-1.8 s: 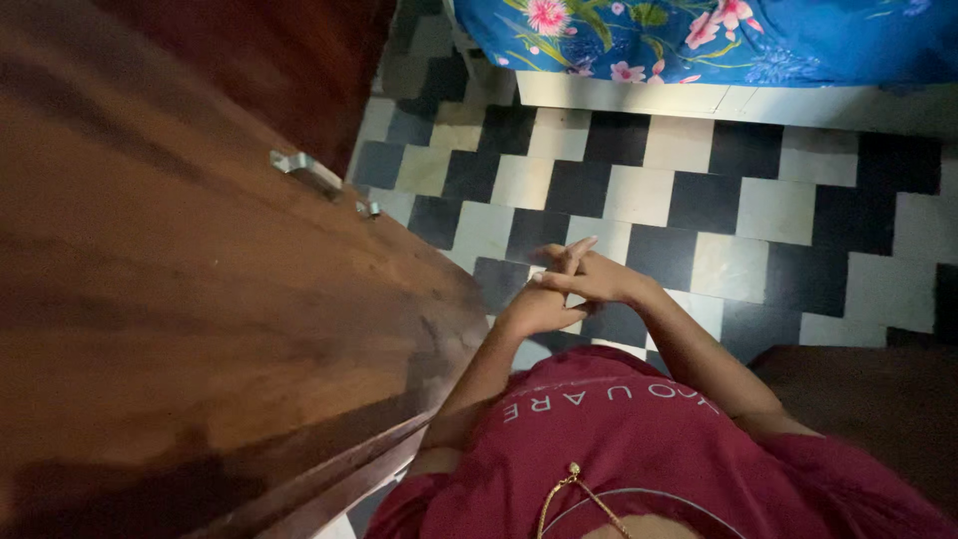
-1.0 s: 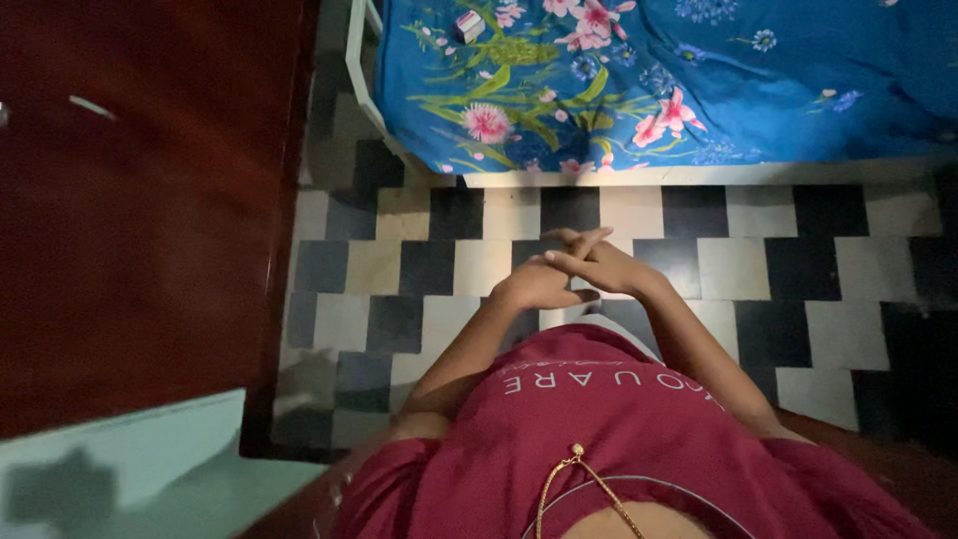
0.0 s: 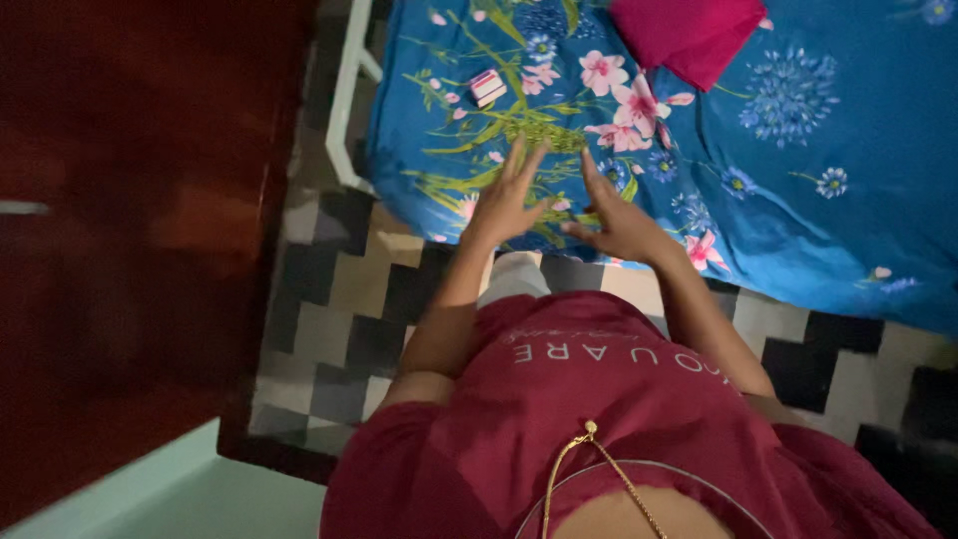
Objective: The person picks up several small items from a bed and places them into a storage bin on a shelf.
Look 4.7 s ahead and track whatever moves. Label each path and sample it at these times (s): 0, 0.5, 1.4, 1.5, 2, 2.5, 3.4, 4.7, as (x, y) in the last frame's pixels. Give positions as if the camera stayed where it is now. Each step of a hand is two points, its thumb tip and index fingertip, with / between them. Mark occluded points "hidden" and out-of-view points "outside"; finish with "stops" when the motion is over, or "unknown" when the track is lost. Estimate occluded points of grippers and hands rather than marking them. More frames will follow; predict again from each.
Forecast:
small purple and white box: (486, 87) (487, 83) (571, 118) (602, 143) (720, 255) (728, 473) outside outside
left hand: (550, 203)/(545, 137) (492, 109)/(485, 73) (592, 92)/(588, 122) (616, 119)/(617, 154) (698, 224)/(719, 268) (761, 459)/(764, 470) outside outside
right hand: (561, 229)/(587, 147) (576, 120)/(619, 59) (572, 167)/(605, 138) (584, 176)/(626, 146) (684, 244)/(797, 241) (691, 445)/(805, 517) outside outside

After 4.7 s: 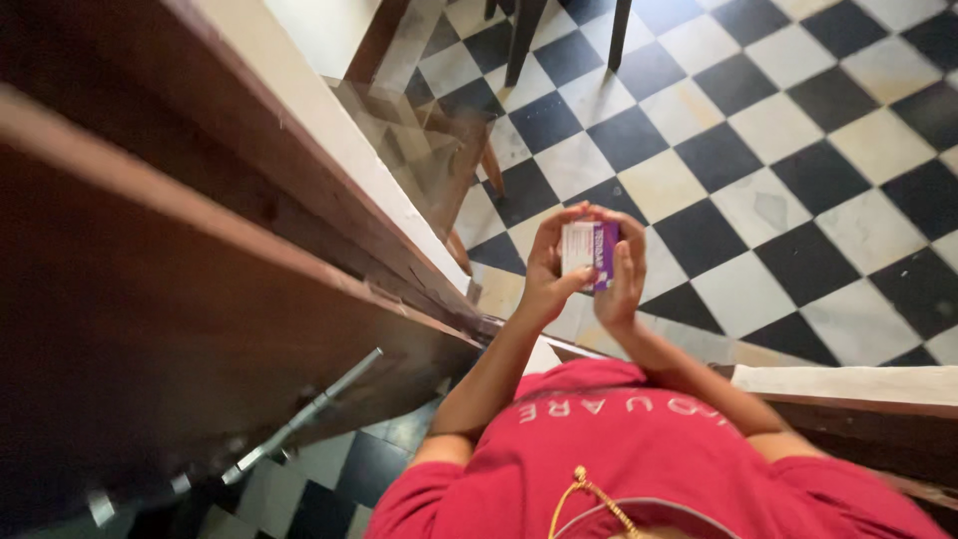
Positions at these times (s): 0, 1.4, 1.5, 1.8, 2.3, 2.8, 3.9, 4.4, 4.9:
small purple and white box: (590, 253) outside outside outside outside outside outside outside outside
left hand: (590, 269)/(575, 217) outside outside outside outside outside outside outside outside
right hand: (623, 245)/(613, 217) outside outside outside outside outside outside outside outside

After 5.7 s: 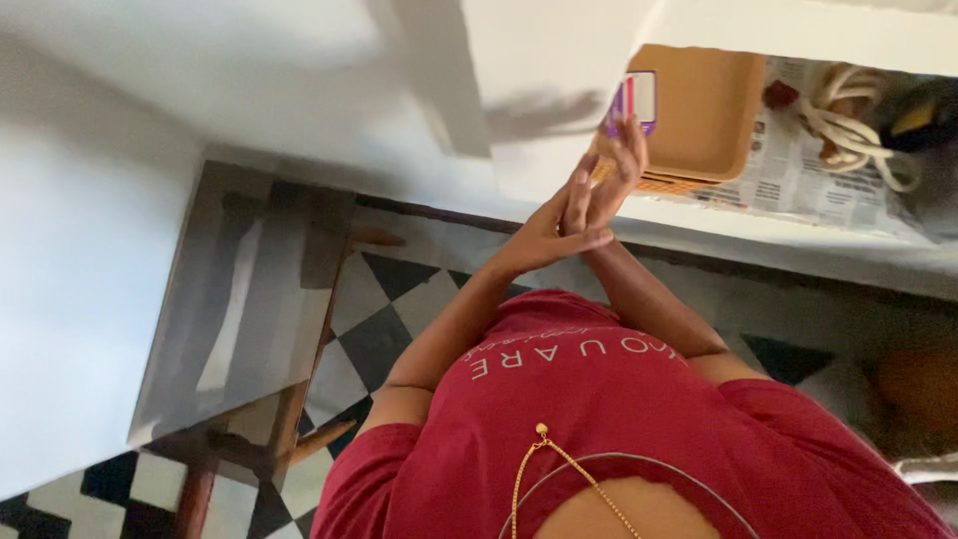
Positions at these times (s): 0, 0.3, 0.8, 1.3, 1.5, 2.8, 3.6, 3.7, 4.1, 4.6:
left hand: (603, 234)/(586, 160) (472, 267)/(464, 227) (266, 358)/(264, 334) (130, 447)/(132, 443) (123, 516)/(125, 509) outside outside outside outside outside
right hand: (587, 169)/(613, 140) (415, 232)/(404, 209) (212, 365)/(185, 370) (73, 510)/(58, 518) outside outside outside outside outside outside

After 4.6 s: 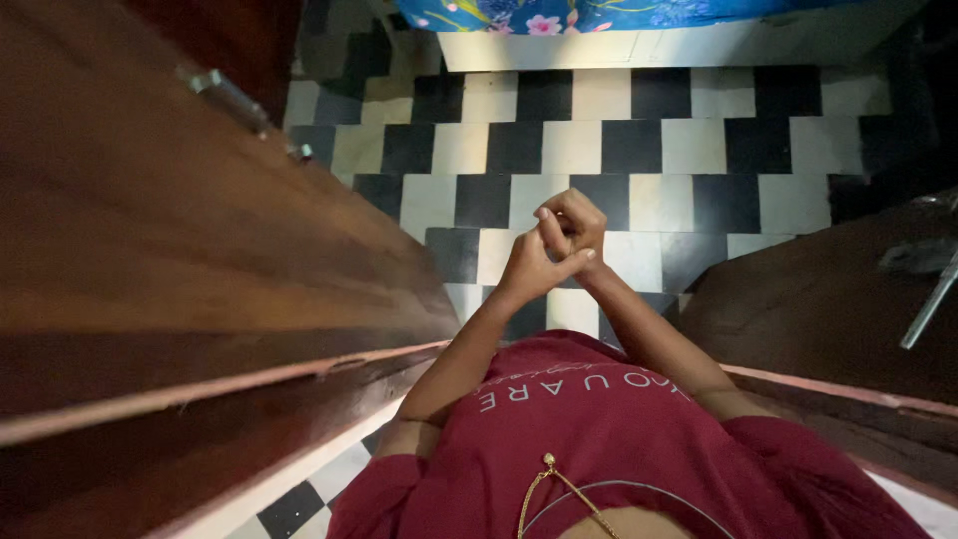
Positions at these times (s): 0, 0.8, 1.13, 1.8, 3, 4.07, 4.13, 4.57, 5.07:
left hand: (588, 255)/(574, 233) (559, 39)/(551, 27) (547, 3)/outside outside outside outside outside outside outside
right hand: (546, 208)/(546, 215) outside outside outside outside outside outside outside outside

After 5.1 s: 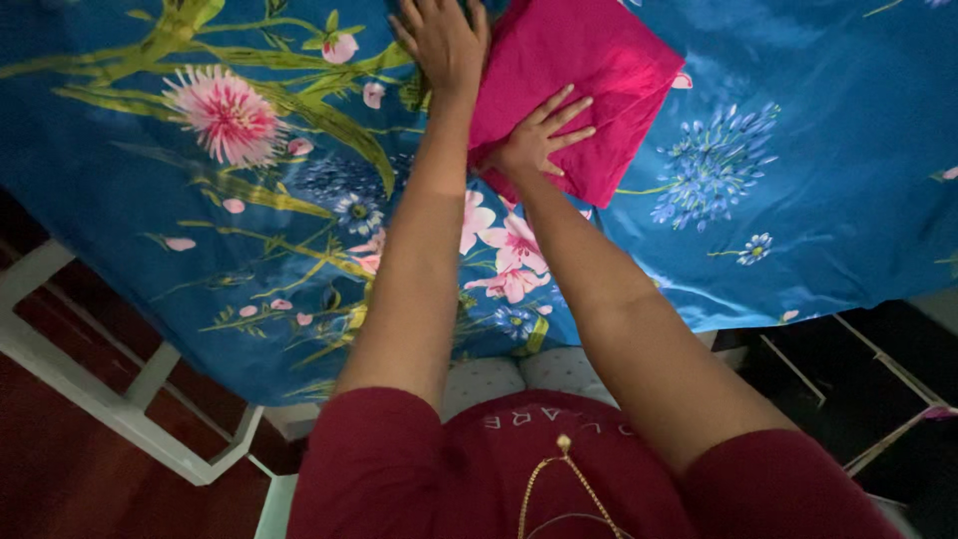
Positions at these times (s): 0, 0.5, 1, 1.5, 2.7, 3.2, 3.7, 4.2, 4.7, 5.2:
black cable: hidden (479, 58) (472, 173) (475, 356) outside outside outside outside outside outside
left hand: outside (488, 66)/(478, 59) (480, 190)/(493, 175) (472, 357)/(462, 335) outside outside outside outside outside outside

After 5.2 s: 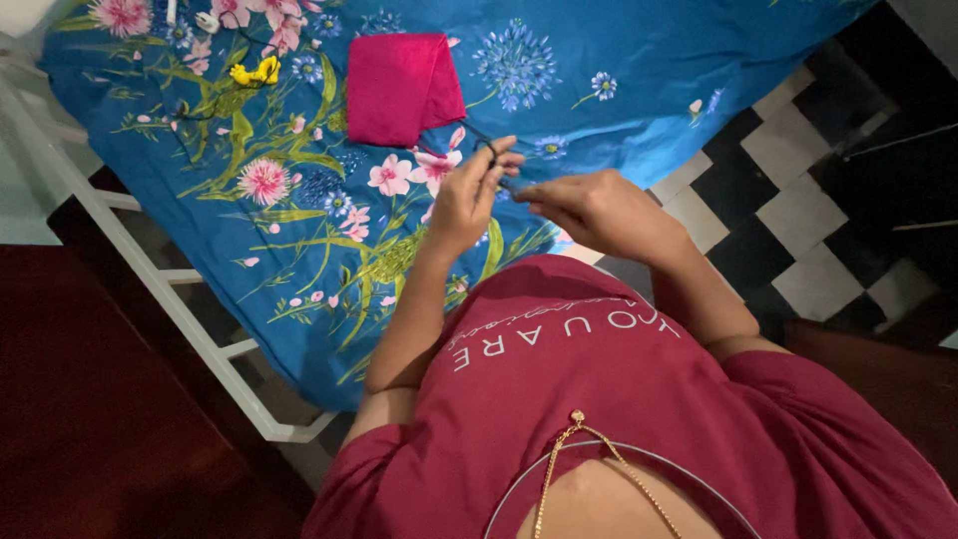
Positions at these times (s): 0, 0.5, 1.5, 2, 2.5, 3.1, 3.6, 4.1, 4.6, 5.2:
black cable: (493, 159) (648, 182) (749, 241) (693, 210) (691, 211) (690, 220) (671, 227) (638, 205) (676, 303) (780, 396)
left hand: (498, 165)/(511, 139) (627, 208)/(660, 182) (724, 230)/(716, 265) (697, 206)/(717, 179) (703, 219)/(710, 180) (689, 228)/(700, 222) (658, 239)/(670, 247) (628, 231)/(632, 224) (653, 311)/(661, 322) (765, 406)/(803, 419)
right hand: (538, 217)/(520, 197) (683, 164)/(678, 149) (788, 224)/(779, 217) (729, 216)/(717, 199) (700, 248)/(701, 234) (732, 235)/(773, 211) (680, 218)/(673, 204) (649, 239)/(661, 214) (705, 303)/(730, 297) (801, 396)/(811, 398)

